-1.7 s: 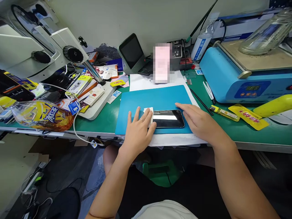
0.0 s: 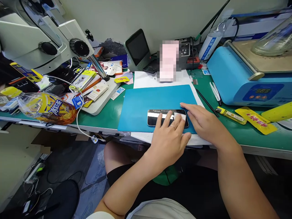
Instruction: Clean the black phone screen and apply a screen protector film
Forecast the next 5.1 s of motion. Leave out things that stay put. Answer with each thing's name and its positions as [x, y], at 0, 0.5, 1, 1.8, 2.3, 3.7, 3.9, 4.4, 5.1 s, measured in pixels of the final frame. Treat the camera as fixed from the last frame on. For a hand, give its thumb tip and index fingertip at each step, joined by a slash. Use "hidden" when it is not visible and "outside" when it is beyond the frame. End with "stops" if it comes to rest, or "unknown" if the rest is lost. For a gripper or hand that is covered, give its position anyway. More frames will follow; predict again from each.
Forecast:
white cleaning wipe: [180, 120] [152, 115] [169, 123] [182, 115] hidden hidden hidden hidden hidden
left hand: [191, 132]/[186, 118] [160, 122]/[158, 111] [180, 133]/[174, 116] [207, 129]/[191, 110] [138, 107]/[144, 106] [156, 127]/[151, 110] [156, 127]/[151, 110] [156, 126]/[153, 109] [156, 125]/[154, 110]
right hand: [187, 113]/[178, 104] [188, 113]/[179, 104] [189, 112]/[179, 105] [189, 114]/[180, 106] [188, 111]/[181, 104] [143, 114]/[148, 113] [141, 116]/[148, 112] [142, 117]/[147, 111] [173, 108]/[166, 105]

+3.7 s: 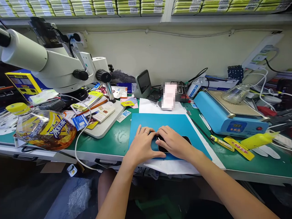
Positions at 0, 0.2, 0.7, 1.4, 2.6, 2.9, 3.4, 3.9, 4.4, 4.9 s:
white cleaning wipe: hidden hidden hidden hidden [146, 133] [146, 133] [152, 143] [151, 138] [163, 145] [164, 142]
clear glass screen protector: [175, 144] [174, 143] [174, 143] [175, 142] [167, 129] stops
left hand: [167, 154]/[160, 136] [167, 154]/[160, 136] [166, 154]/[162, 135] [166, 152]/[162, 136] [146, 134]/[144, 131] [144, 132]/[142, 135] [144, 133]/[143, 131] [146, 133]/[144, 136] [168, 150]/[166, 152] [190, 158]/[173, 137]
right hand: [154, 140]/[157, 139] [154, 143]/[157, 138] [158, 144]/[156, 137] [187, 138]/[176, 133] [195, 136]/[187, 128] [195, 136]/[186, 128] [195, 137]/[186, 129] [194, 137]/[186, 129] stops

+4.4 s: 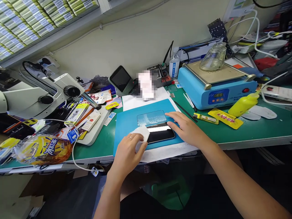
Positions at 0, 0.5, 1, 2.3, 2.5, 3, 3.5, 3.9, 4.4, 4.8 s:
white cleaning wipe: [141, 136] [145, 132] [156, 137] [164, 135] [165, 131] [165, 135] [146, 136] [156, 131] [155, 132] [151, 141]
left hand: [144, 140]/[144, 141] [169, 141]/[154, 125] [180, 155]/[165, 131] [188, 149]/[172, 128] [186, 140]/[172, 122] [187, 146]/[173, 127] [159, 143]/[153, 128] [173, 137]/[161, 123] [176, 139]/[161, 124] [174, 154]/[159, 133]
right hand: [169, 121]/[163, 114] [168, 121]/[163, 114] [169, 119]/[164, 113] [168, 120]/[164, 114] [169, 119]/[164, 113] [168, 120]/[163, 113] [168, 121]/[163, 114] [168, 121]/[163, 115] [167, 122]/[163, 115] [165, 128]/[160, 120]

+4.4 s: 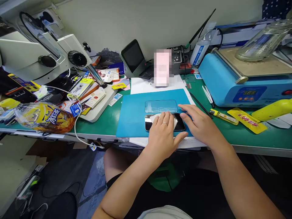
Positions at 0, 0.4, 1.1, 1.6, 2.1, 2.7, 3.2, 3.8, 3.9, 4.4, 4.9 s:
white cleaning wipe: [163, 122] [159, 130] [159, 130] [159, 130] [159, 130] [159, 130] [161, 125] [165, 124] [166, 123] [171, 124] [170, 124]
left hand: [188, 132]/[173, 115] [183, 147]/[169, 124] [183, 147]/[169, 124] [183, 147]/[168, 124] [183, 147]/[168, 124] [183, 147]/[168, 123] [185, 140]/[170, 120] [189, 135]/[172, 117] [188, 133]/[172, 115] [183, 129]/[177, 118] [183, 131]/[178, 119]
right hand: [181, 113]/[176, 105] [177, 119]/[172, 110] [172, 128]/[167, 115] [172, 127]/[166, 115] [171, 127]/[166, 115] [171, 127]/[166, 115] [178, 119]/[172, 105] [180, 121]/[173, 105] [182, 121]/[173, 105] [187, 121]/[174, 105] [187, 121]/[175, 103]

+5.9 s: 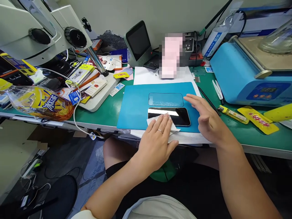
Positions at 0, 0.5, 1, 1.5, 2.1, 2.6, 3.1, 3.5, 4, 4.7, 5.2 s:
white cleaning wipe: [163, 125] [152, 121] [154, 115] [178, 117] [176, 128] [155, 121] [166, 119] [177, 120] [177, 118] [183, 120] [181, 119]
left hand: [178, 140]/[171, 120] [165, 130]/[156, 112] [172, 121]/[159, 106] [206, 132]/[184, 108] [201, 154]/[185, 122] [167, 130]/[156, 112] [194, 130]/[173, 110] [203, 137]/[184, 113] [198, 131]/[183, 111] [209, 139]/[192, 115] [203, 136]/[187, 111]
right hand: [202, 117]/[182, 96] [199, 117]/[181, 98] [195, 117]/[179, 98] [223, 113]/[188, 93] [219, 113]/[187, 94] [217, 113]/[186, 94] [218, 116]/[186, 94] [214, 117]/[185, 95] [210, 116]/[184, 96] [208, 114]/[189, 92] [200, 108]/[186, 95]

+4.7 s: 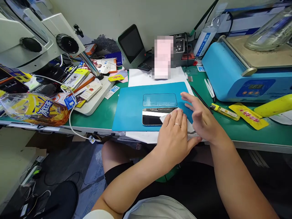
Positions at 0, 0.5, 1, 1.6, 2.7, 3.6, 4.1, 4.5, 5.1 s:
white cleaning wipe: [177, 119] [175, 118] [152, 125] [151, 118] [167, 118] [175, 119] [162, 118] [170, 126] [164, 122]
left hand: [202, 137]/[186, 114] [197, 135]/[181, 110] [165, 137]/[155, 118] [170, 124]/[156, 107] [190, 127]/[172, 108] [199, 131]/[186, 112] [183, 125]/[169, 108] [191, 141]/[180, 119] [175, 127]/[173, 114]
right hand: [198, 112]/[181, 91] [191, 106]/[178, 95] [184, 110]/[178, 96] [180, 112]/[175, 101] [184, 113]/[175, 101] [187, 115]/[176, 102] [194, 114]/[178, 97] [194, 115]/[178, 98] [191, 113]/[175, 102]

